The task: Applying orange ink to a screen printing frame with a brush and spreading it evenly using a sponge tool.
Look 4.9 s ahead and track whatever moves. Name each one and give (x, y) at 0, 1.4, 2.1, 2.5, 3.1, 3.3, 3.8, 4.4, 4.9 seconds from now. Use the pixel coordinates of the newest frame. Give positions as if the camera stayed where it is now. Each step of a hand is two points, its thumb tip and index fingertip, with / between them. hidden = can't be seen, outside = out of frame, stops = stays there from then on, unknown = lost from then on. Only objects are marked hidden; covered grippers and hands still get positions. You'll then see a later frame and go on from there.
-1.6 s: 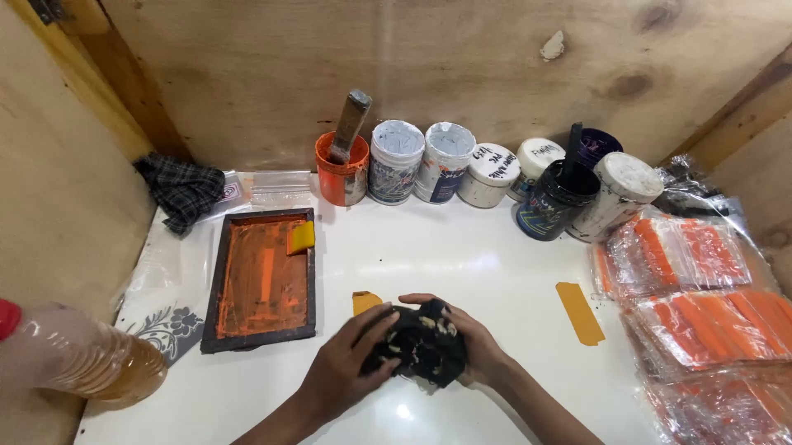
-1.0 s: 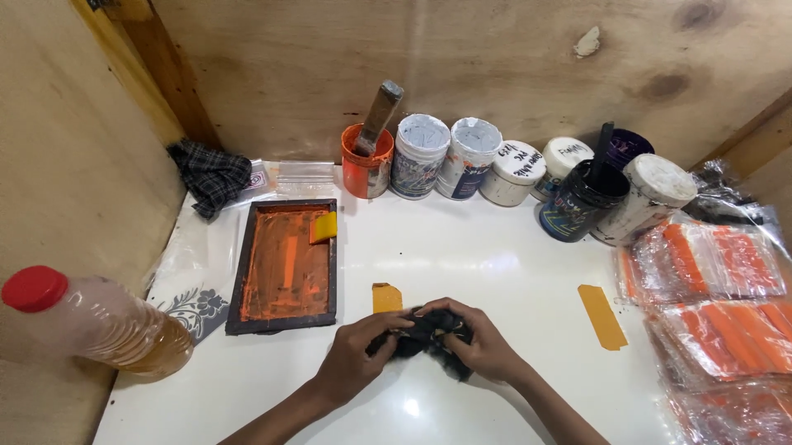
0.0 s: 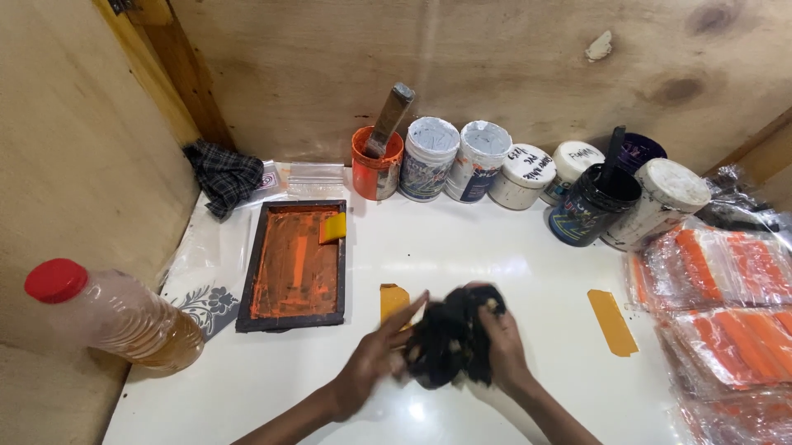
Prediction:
black patterned rag: (452, 336) (421, 343) (456, 343) (437, 348) (244, 188) (169, 184) (151, 235) (160, 241) (163, 245)
left hand: (394, 353)/(427, 295) (414, 357)/(418, 336) (469, 350)/(440, 344) (457, 356)/(441, 358) (256, 196)/(286, 180) (263, 205)/(244, 183) (202, 229)/(192, 208) (235, 234)/(224, 234) (196, 184)/(200, 178)
right hand: (479, 307)/(469, 293) (420, 379)/(418, 361) (409, 382)/(411, 372) (411, 420)/(442, 416) (409, 405)/(432, 410) (403, 403)/(426, 408) (405, 395)/(427, 406) stops

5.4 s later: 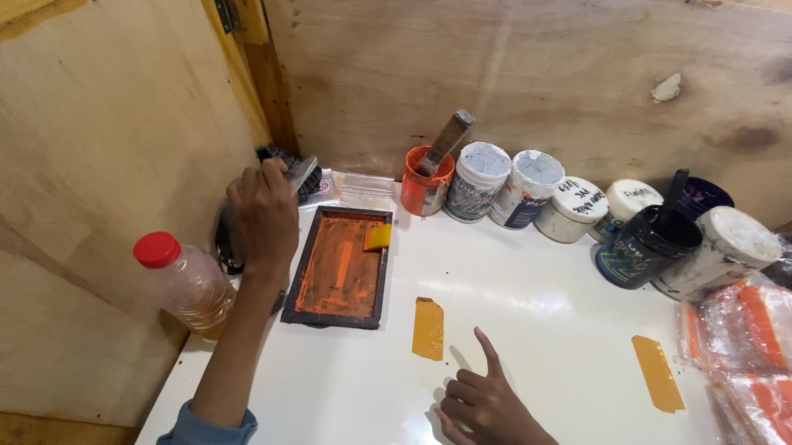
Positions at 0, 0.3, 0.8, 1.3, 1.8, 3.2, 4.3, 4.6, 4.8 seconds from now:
screen printing frame: (340, 267) (340, 267) (340, 267) (340, 267) (340, 267) (456, 335) (524, 324) (499, 331) (492, 334)
yellow sponge squeegee: (377, 236) (377, 236) (377, 236) (377, 236) (377, 236) (491, 296) (552, 286) (526, 290) (516, 295)
clear plastic bag: (301, 176) (382, 235) (479, 344) (504, 344) (496, 342) hidden hidden hidden hidden
left hand: (290, 184)/(284, 172) (418, 244)/(390, 227) (496, 389)/(492, 300) (474, 354)/(482, 336) (464, 342)/(471, 320) (418, 313)/(402, 317) (446, 336)/(458, 310) (431, 308)/(433, 275) (423, 297)/(426, 267)
right hand: (435, 405)/(452, 415) (459, 374)/(447, 353) (490, 347)/(498, 309) (551, 337)/(547, 323) (542, 337)/(546, 329) (500, 339)/(508, 305) (563, 326)/(566, 297) (538, 331)/(540, 299) (531, 335)/(528, 306)

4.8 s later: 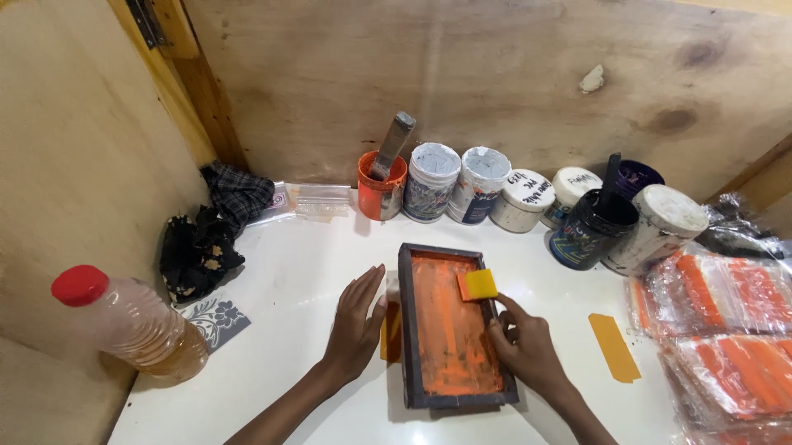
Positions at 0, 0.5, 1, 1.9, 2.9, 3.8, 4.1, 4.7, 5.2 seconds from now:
screen printing frame: (454, 326) (444, 347) stops
yellow sponge squeegee: (476, 286) (463, 301) stops
orange ink cup: (381, 187) (381, 187) (381, 187) (381, 187) (381, 187) (380, 211) stops
wooden-handled ink spatula: (391, 146) (391, 146) (391, 146) (391, 146) (391, 146) (387, 158) (394, 155) (460, 141) (490, 149)
right hand: (494, 323)/(489, 294) (481, 340)/(481, 305) (480, 341)/(484, 308) (480, 344)/(484, 309) (459, 257)/(456, 238) (391, 128)/(395, 135) (398, 114)/(407, 121) (513, 88)/(516, 110) (589, 114)/(573, 124)

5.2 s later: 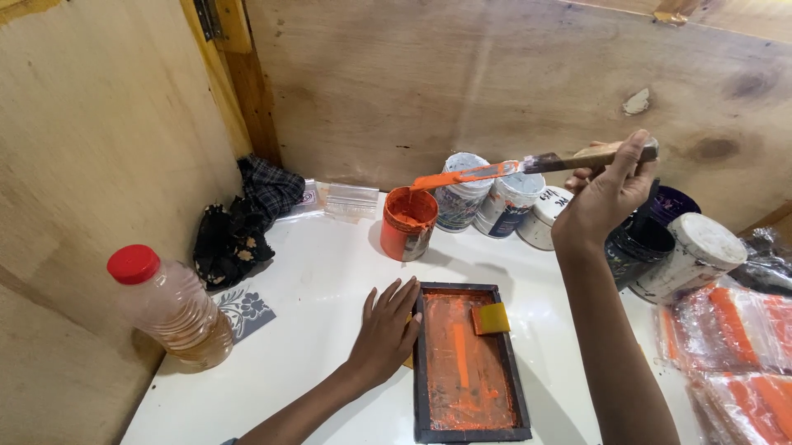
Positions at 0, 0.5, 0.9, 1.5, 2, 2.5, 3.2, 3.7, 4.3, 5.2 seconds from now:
wooden-handled ink spatula: (532, 166) (547, 163) (564, 153) (625, 214) (606, 255) (568, 264) (526, 273) (573, 262) (612, 253) (553, 176)
left hand: (418, 317)/(418, 284) (418, 316)/(417, 285) (418, 317)/(417, 284) (417, 317)/(416, 285) (418, 318)/(417, 285) (418, 318)/(417, 285) (417, 318)/(417, 285) (418, 317)/(417, 285) (417, 318)/(417, 285) (407, 307)/(390, 270)
right hand: (643, 138)/(623, 147) (670, 147)/(647, 150) (695, 147)/(675, 146) (785, 197)/(744, 206) (745, 218)/(711, 232) (678, 215)/(657, 225) (588, 226)/(583, 235) (691, 216)/(672, 227) (747, 214)/(705, 228) (669, 165)/(639, 179)

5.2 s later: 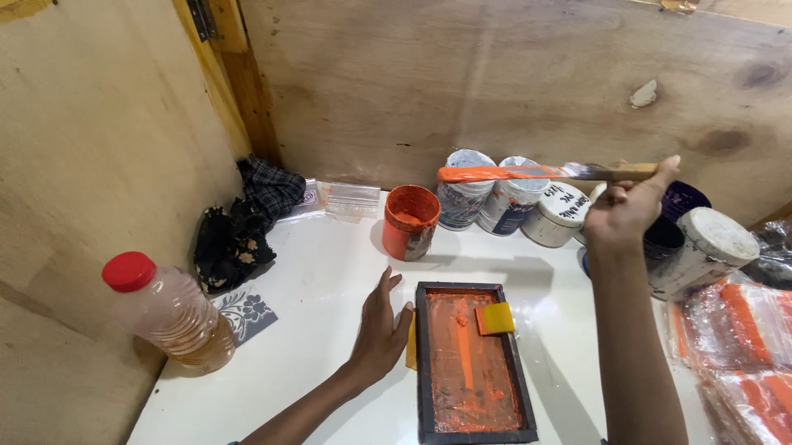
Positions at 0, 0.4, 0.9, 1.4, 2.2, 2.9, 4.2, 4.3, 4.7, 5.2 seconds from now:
yellow sponge squeegee: (495, 319) (495, 319) (495, 319) (495, 319) (491, 320) (470, 299) (450, 310) (450, 316) (453, 338) (458, 365)
wooden-handled ink spatula: (557, 172) (507, 173) (466, 196) stops
left hand: (408, 307)/(391, 270) (411, 311)/(409, 275) (421, 316)/(426, 283) (421, 318)/(425, 285) (424, 325)/(425, 286) (425, 326)/(426, 286) (427, 329)/(427, 292) (426, 330)/(426, 292) (425, 329)/(421, 287) (423, 330)/(421, 287)
right hand: (676, 159)/(645, 173) (601, 136)/(588, 140) (494, 169)/(508, 176) (483, 190)/(500, 180) (492, 314)/(503, 301) (473, 302)/(475, 296) (462, 318)/(458, 318) (463, 322)/(458, 323) (468, 346)/(463, 338) (476, 372)/(468, 367)

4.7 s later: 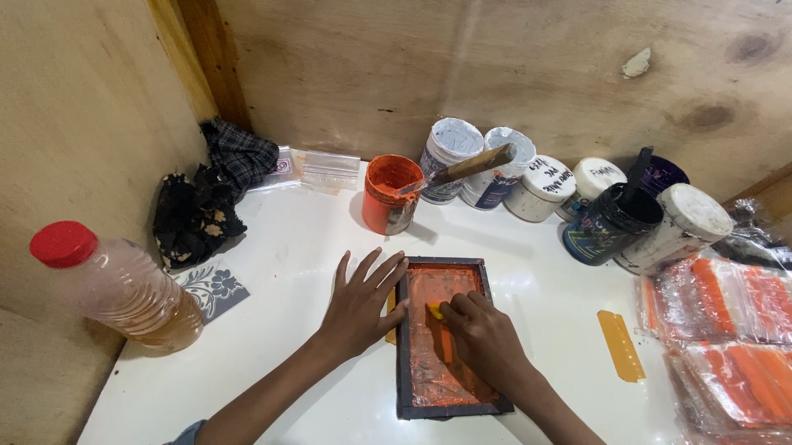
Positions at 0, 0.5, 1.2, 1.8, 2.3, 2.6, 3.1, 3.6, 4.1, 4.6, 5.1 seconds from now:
yellow sponge squeegee: (436, 311) (440, 338) (462, 347) (481, 305) stops
left hand: (408, 303)/(405, 260) (406, 304)/(405, 260) (408, 303)/(407, 260) (406, 298)/(406, 259) (416, 308)/(405, 272) (412, 306)/(411, 267) (411, 304)/(412, 284) stops
right hand: (451, 319)/(446, 312) (458, 345)/(451, 340) (469, 336)/(464, 341) (488, 297)/(489, 288) (530, 278)/(501, 277) (510, 288)/(502, 282) (487, 314)/(496, 282) (490, 310)/(495, 283) (492, 307)/(496, 283) (493, 305)/(497, 283) (494, 301)/(497, 282)

